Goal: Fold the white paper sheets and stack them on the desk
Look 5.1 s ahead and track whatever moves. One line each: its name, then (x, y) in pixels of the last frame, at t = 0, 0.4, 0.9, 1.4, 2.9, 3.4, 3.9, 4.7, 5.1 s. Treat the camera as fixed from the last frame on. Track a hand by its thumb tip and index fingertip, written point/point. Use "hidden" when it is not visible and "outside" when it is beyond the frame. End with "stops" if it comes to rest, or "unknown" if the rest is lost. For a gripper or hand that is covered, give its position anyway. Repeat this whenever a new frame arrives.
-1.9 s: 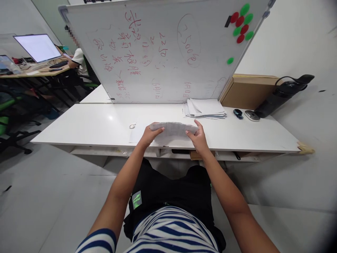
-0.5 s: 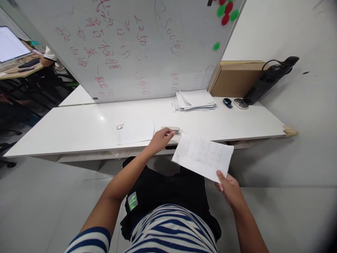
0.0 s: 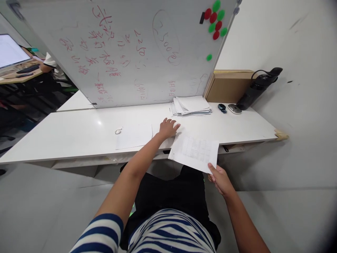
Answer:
white sheets with printed table: (194, 150) (191, 152) (191, 151) (193, 152) (206, 153) (214, 117) (194, 101) stops
right hand: (209, 164)/(207, 169) (206, 163)/(204, 168) (206, 162)/(204, 168) (207, 162)/(207, 170) (220, 171)/(217, 173) (223, 129)/(222, 132) (202, 99)/(206, 102) (180, 136)/(185, 126) (179, 138)/(185, 127)

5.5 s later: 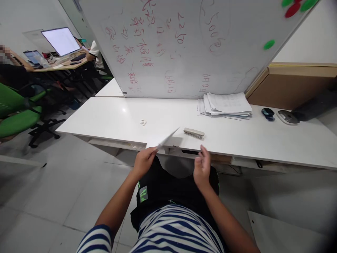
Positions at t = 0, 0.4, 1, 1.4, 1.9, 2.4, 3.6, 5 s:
thin set of white sheets: (167, 138) (174, 156) (182, 165) (181, 166) (183, 168) (230, 170) (228, 158) (220, 155)
left hand: (155, 152)/(158, 150) (162, 153)/(161, 153) (169, 157)/(163, 166) (173, 160)/(174, 158) (179, 165)/(182, 165) (210, 171)/(217, 164) (195, 134)/(196, 127) (196, 131)/(196, 124)
right hand: (199, 157)/(203, 146) (186, 159)/(186, 155) (193, 164)/(192, 165) (194, 167)/(193, 168) (195, 168)/(198, 160) (205, 180)/(212, 168) (233, 170)/(231, 168) (224, 166)/(219, 164)

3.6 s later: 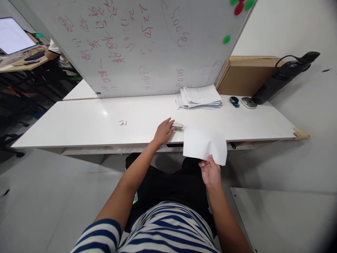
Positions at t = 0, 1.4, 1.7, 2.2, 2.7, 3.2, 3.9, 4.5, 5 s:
thin set of white sheets: (205, 145) (198, 144) (199, 143) (199, 142) (200, 140) (200, 139) (205, 147) (211, 142) (205, 79)
beige stapler: (176, 126) (176, 127) (177, 126) (175, 126) (173, 126) (173, 127) (174, 133) (172, 127) (167, 123)
left hand: (174, 128)/(175, 121) (175, 125)/(174, 118) (183, 111)/(182, 110) (189, 114)/(185, 112) (192, 118)/(188, 115) (193, 119)/(189, 115) (159, 118)/(158, 116) (168, 129)/(167, 126) (166, 126)/(162, 123)
right hand: (209, 155)/(208, 154) (202, 153)/(199, 152) (203, 151)/(200, 153) (204, 150)/(200, 154) (204, 149)/(200, 154) (202, 147)/(198, 154) (208, 154)/(206, 156) (213, 146)/(211, 149) (213, 88)/(213, 91)

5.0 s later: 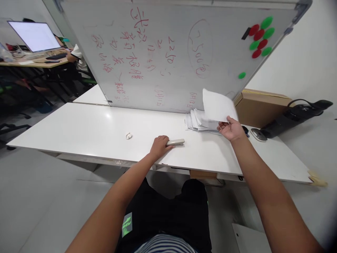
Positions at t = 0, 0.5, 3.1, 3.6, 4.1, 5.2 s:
thin set of white sheets: (219, 108) (210, 120) (210, 119) (210, 118) (210, 118) hidden
beige stapler: (175, 143) (168, 136) (169, 126) stops
left hand: (174, 147)/(170, 142) (167, 139)/(163, 137) (167, 130)/(165, 129) stops
right hand: (226, 117)/(227, 120) (216, 123)/(215, 129) (214, 118)/(215, 119) unknown

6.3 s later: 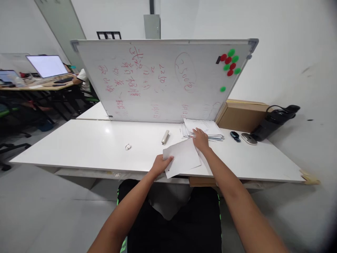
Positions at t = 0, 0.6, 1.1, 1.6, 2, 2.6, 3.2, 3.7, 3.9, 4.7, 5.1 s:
bundle of loose white sheets: (182, 157) (181, 160) (185, 161) (185, 162) (186, 162) (186, 160) (185, 160) (185, 161) (184, 163) (185, 161) (189, 166)
white sheet with blue marks: (199, 127) (194, 141) (186, 159) (186, 161) (186, 162) (186, 160) (185, 160) (185, 161) (184, 163) hidden hidden
single white printed sheet: hidden (202, 128) (202, 128) (202, 128) (202, 128) (202, 128) (198, 128) (198, 125) (197, 150) (184, 158) hidden
right hand: (193, 137)/(193, 131) (192, 146)/(189, 142) (180, 175)/(176, 170) (178, 172)/(176, 166) (196, 135)/(196, 130) (193, 132)/(192, 133) (200, 128)/(198, 130) (207, 128)/(207, 129) (197, 153)/(199, 156) (180, 177)/(177, 171) (200, 168)/(211, 161)

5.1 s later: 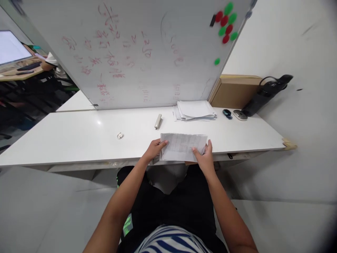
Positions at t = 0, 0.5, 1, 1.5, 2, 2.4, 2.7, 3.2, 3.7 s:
beige stapler: (158, 122) (158, 122) (158, 122) (158, 122) (158, 122) (158, 122) (158, 122) (160, 121) (153, 133)
bundle of loose white sheets: (183, 147) (172, 133) (173, 137) (160, 152) (136, 177) (157, 173) (183, 169) (198, 168) (177, 156)
left hand: (168, 141)/(169, 144) (161, 135)/(161, 129) (158, 141)/(159, 140) (149, 160)/(150, 159) (127, 185)/(127, 184) (144, 175)/(148, 172) (166, 158)/(168, 156) (161, 126)/(158, 124) (160, 126)/(157, 125)
right hand: (194, 148)/(204, 140) (187, 138)/(189, 126) (183, 141)/(184, 134) (181, 152)/(182, 146) (156, 129)/(160, 125) (177, 169)/(174, 163) (201, 177)/(196, 171) (213, 179)/(209, 174) (195, 163)/(191, 160)

